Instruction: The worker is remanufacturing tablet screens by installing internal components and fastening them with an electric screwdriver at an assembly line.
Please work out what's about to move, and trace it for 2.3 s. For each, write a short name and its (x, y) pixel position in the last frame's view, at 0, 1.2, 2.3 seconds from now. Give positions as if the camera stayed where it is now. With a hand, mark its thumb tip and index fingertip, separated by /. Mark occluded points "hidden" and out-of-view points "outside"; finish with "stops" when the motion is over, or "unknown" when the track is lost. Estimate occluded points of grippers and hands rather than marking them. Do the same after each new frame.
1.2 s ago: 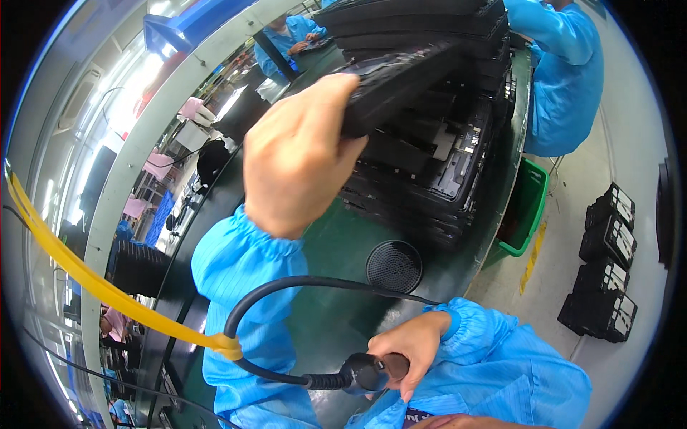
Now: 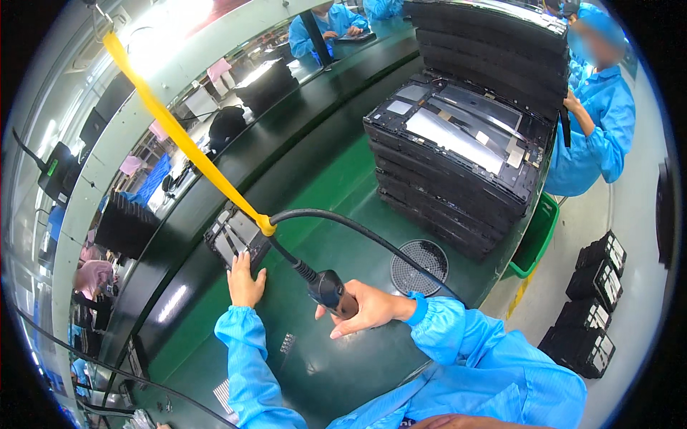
black tablet screen assembly: (238, 238) (218, 264) (218, 264)
corded electric screwdriver: (334, 295) (333, 270) (371, 214)
left hand: (259, 272)/(246, 253) (295, 297)/(296, 282) (371, 304)/(360, 284)
right hand: (337, 339)/(322, 320) (334, 297)/(335, 266) (563, 303)/(555, 266)

